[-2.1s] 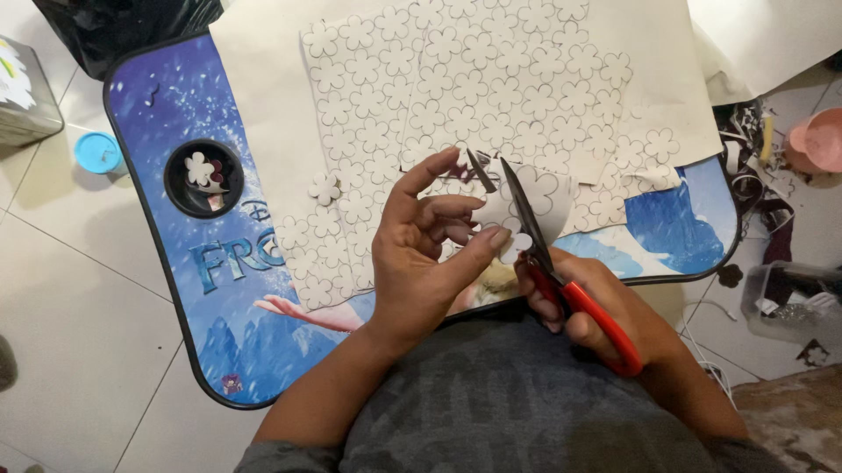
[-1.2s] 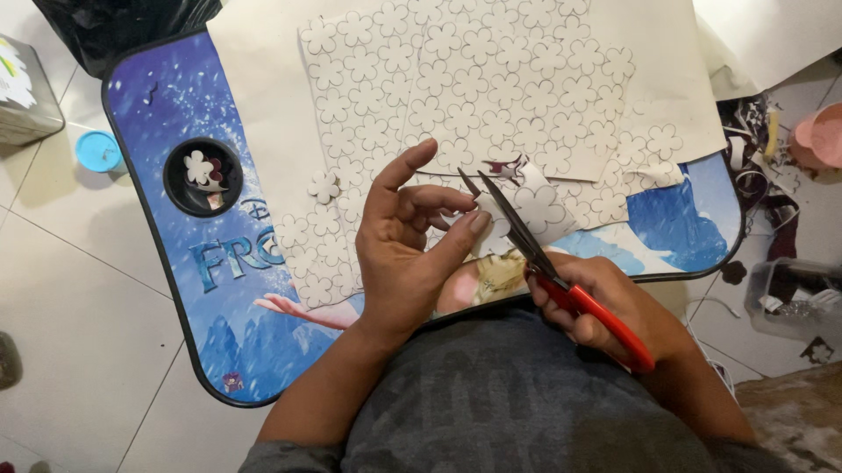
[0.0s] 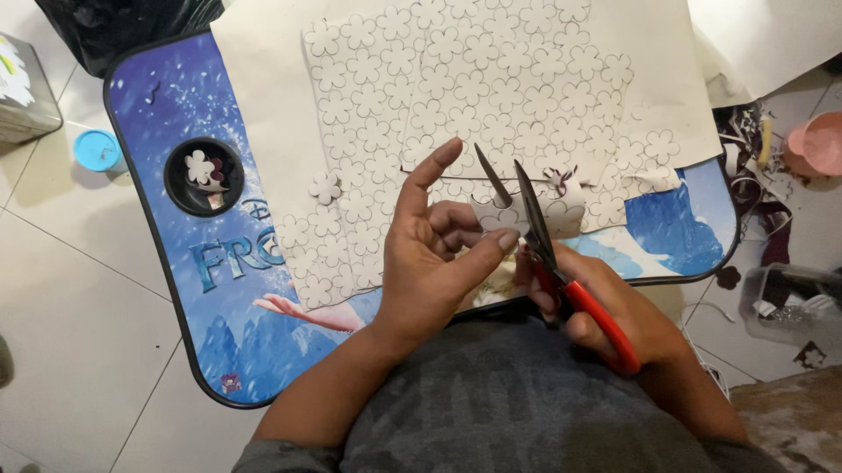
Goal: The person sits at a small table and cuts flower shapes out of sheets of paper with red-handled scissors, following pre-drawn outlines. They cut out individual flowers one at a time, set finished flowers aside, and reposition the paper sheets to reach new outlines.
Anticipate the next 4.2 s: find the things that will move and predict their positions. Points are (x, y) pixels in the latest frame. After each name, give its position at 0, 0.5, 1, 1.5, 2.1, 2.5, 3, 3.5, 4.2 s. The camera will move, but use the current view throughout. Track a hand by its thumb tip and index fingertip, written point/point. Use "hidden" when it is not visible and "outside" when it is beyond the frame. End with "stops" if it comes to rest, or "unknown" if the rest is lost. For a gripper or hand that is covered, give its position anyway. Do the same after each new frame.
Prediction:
small paper piece with flower outlines: (555, 208) (549, 222) (530, 223) (518, 221) (554, 192) (548, 182) (554, 194) (553, 199) (548, 223)
left hand: (502, 242)/(455, 149) (490, 232)/(435, 143) (484, 222)/(421, 137) (480, 215)/(413, 133) (503, 236)/(472, 162) (512, 238)/(481, 165) (514, 241)/(476, 157) (507, 245)/(465, 154) (491, 235)/(448, 150)
right hand: (587, 319)/(517, 262) (583, 317)/(532, 298) (580, 319)/(538, 306) (575, 323)/(538, 309) (578, 312)/(505, 280) (565, 315)/(514, 280) (577, 318)/(510, 273) (587, 317)/(513, 285) (587, 321)/(536, 302)

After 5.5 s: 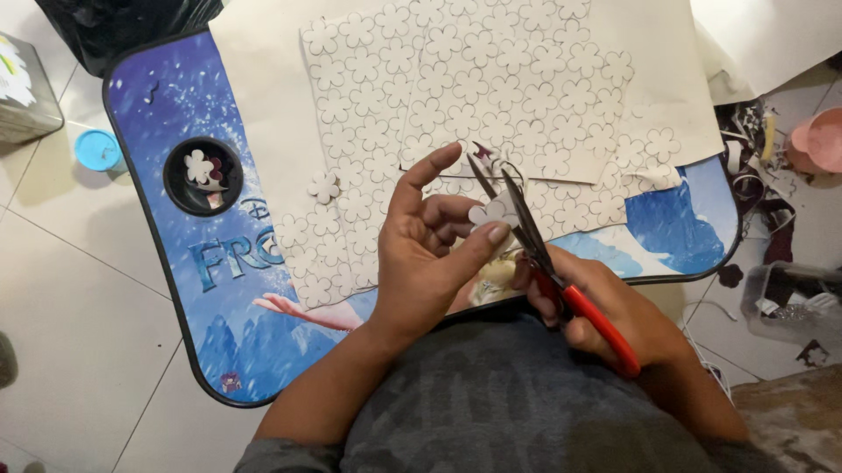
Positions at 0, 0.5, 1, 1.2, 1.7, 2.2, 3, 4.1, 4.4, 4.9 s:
left hand: (496, 234)/(455, 151) (503, 242)/(465, 154) (504, 244)/(464, 152) (499, 239)/(456, 148) (488, 228)/(440, 146) (480, 219)/(427, 138) (509, 242)/(482, 175) (517, 245)/(495, 186) (511, 235)/(486, 176) (517, 246)/(486, 170)
right hand: (584, 323)/(512, 278) (586, 321)/(509, 256) (585, 323)/(519, 282) (588, 323)/(526, 290) (582, 323)/(538, 303) (580, 327)/(537, 309) (576, 319)/(504, 270) (563, 320)/(502, 246) (558, 320)/(501, 257) (574, 326)/(506, 247)

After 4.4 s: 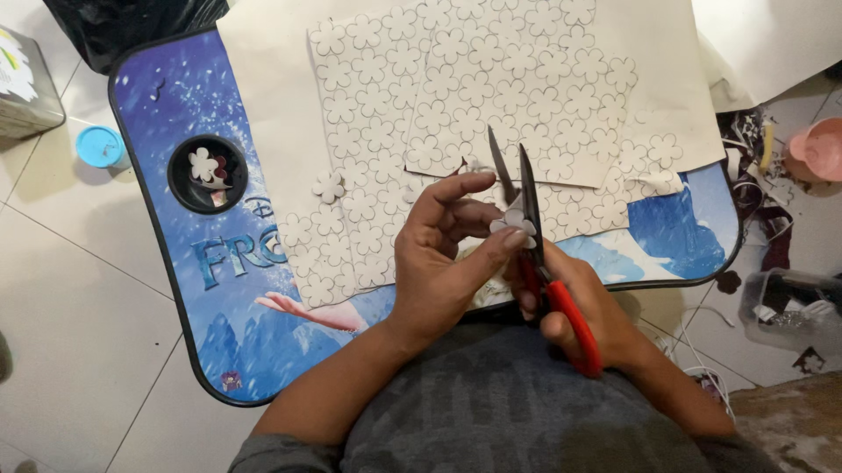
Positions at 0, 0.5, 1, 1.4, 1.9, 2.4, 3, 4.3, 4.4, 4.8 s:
left hand: (514, 237)/(489, 179) (520, 249)/(489, 172) (507, 243)/(477, 165) (495, 239)/(462, 160) (483, 225)/(446, 152) (502, 235)/(464, 152) (503, 244)/(465, 158) (477, 222)/(425, 142) stops
right hand: (560, 323)/(503, 260) (576, 328)/(508, 249) (578, 320)/(516, 285) (582, 325)/(524, 296) (580, 327)/(537, 307) (582, 326)/(520, 287) (581, 322)/(521, 288) (578, 338)/(542, 314) stops

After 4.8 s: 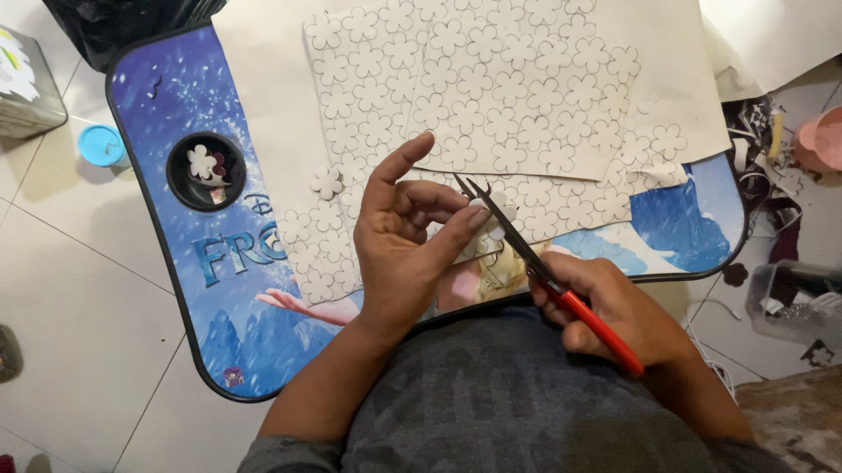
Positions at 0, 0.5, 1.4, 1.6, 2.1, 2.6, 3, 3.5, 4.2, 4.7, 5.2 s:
white paper flower cutout: (483, 218) (483, 218) (483, 218) (483, 218) (483, 218) (483, 218) (483, 218) (483, 218) (423, 201) (380, 208) (380, 208)
small paper piece with flower outlines: hidden hidden hidden hidden hidden hidden hidden hidden (460, 236) (470, 210) (439, 224)
left hand: (476, 215)/(426, 140) (498, 231)/(460, 151) (518, 243)/(489, 171) (508, 232)/(483, 162) (518, 241)/(490, 166) (508, 238)/(474, 157) (501, 234)/(468, 151) (497, 234)/(461, 146) (414, 196)/(358, 130) (485, 252)/(486, 191) (441, 235)/(426, 218)
right hand: (576, 335)/(541, 307) (585, 318)/(521, 292) (578, 320)/(531, 289) (577, 323)/(523, 284) (571, 326)/(515, 264) (572, 323)/(524, 282) (579, 326)/(539, 298) (587, 330)/(552, 306) (595, 286)/(563, 275) (592, 303)/(560, 277) (588, 303)/(561, 280)

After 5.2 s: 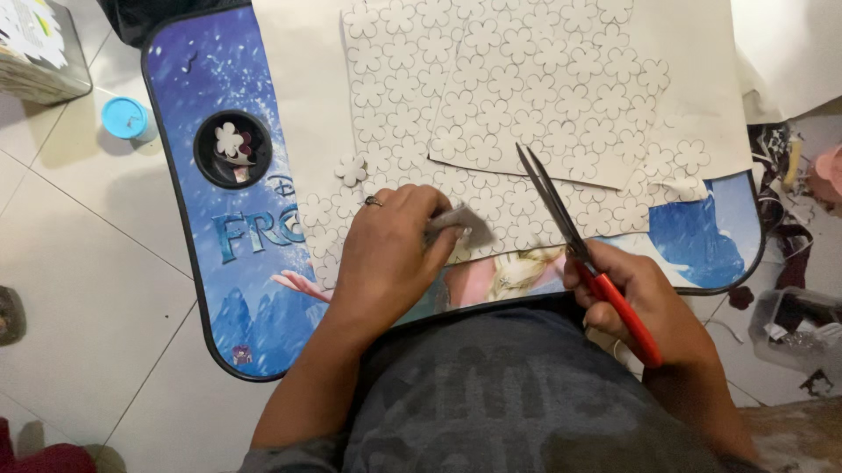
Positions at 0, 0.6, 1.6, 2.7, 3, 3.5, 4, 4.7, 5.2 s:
small paper piece with flower outlines: (455, 221) (460, 132) (529, 180) (525, 187) (529, 197) (528, 203) (530, 208) (528, 208) (528, 215)
left hand: (456, 232)/(443, 214) (459, 182)/(429, 132) (524, 223)/(508, 192) (523, 228)/(507, 186) (528, 237)/(507, 182) (513, 236)/(489, 187) (508, 229)/(481, 184) (507, 228)/(484, 187) (532, 245)/(521, 214)
right hand: (600, 310)/(571, 287) (576, 341)/(557, 295) (588, 331)/(532, 247) (589, 326)/(529, 275) (597, 323)/(529, 267) (593, 329)/(538, 294) (593, 335)/(547, 310) (591, 334)/(543, 307) (606, 334)/(529, 287)

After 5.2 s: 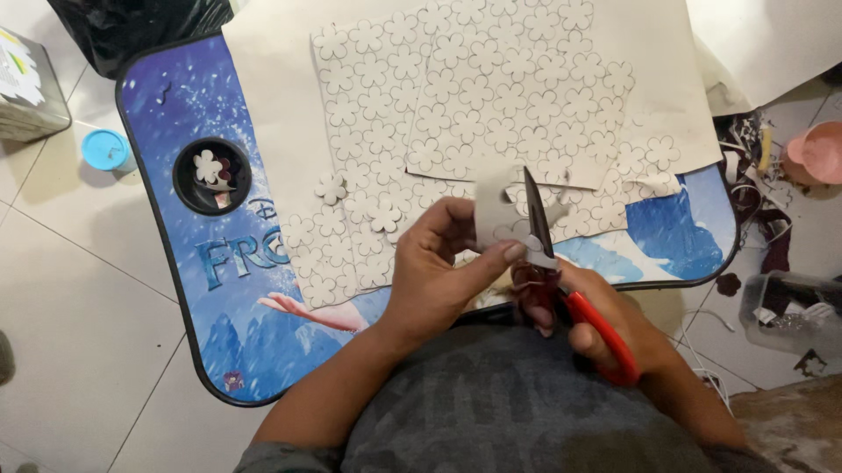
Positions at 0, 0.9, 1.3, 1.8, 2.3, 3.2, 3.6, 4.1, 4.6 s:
left hand: (515, 250)/(502, 219) (515, 251)/(499, 216) (514, 249)/(497, 194) (503, 247)/(467, 177) (495, 240)/(458, 169) (507, 246)/(475, 172) (506, 248)/(474, 171) (493, 242)/(457, 164) (498, 242)/(455, 161)
right hand: (591, 334)/(517, 290) (579, 333)/(519, 279) (580, 332)/(518, 289) (584, 329)/(516, 285) (589, 328)/(534, 306) (580, 328)/(513, 277) (579, 328)/(517, 286) (582, 329)/(534, 308) (582, 335)/(516, 266)

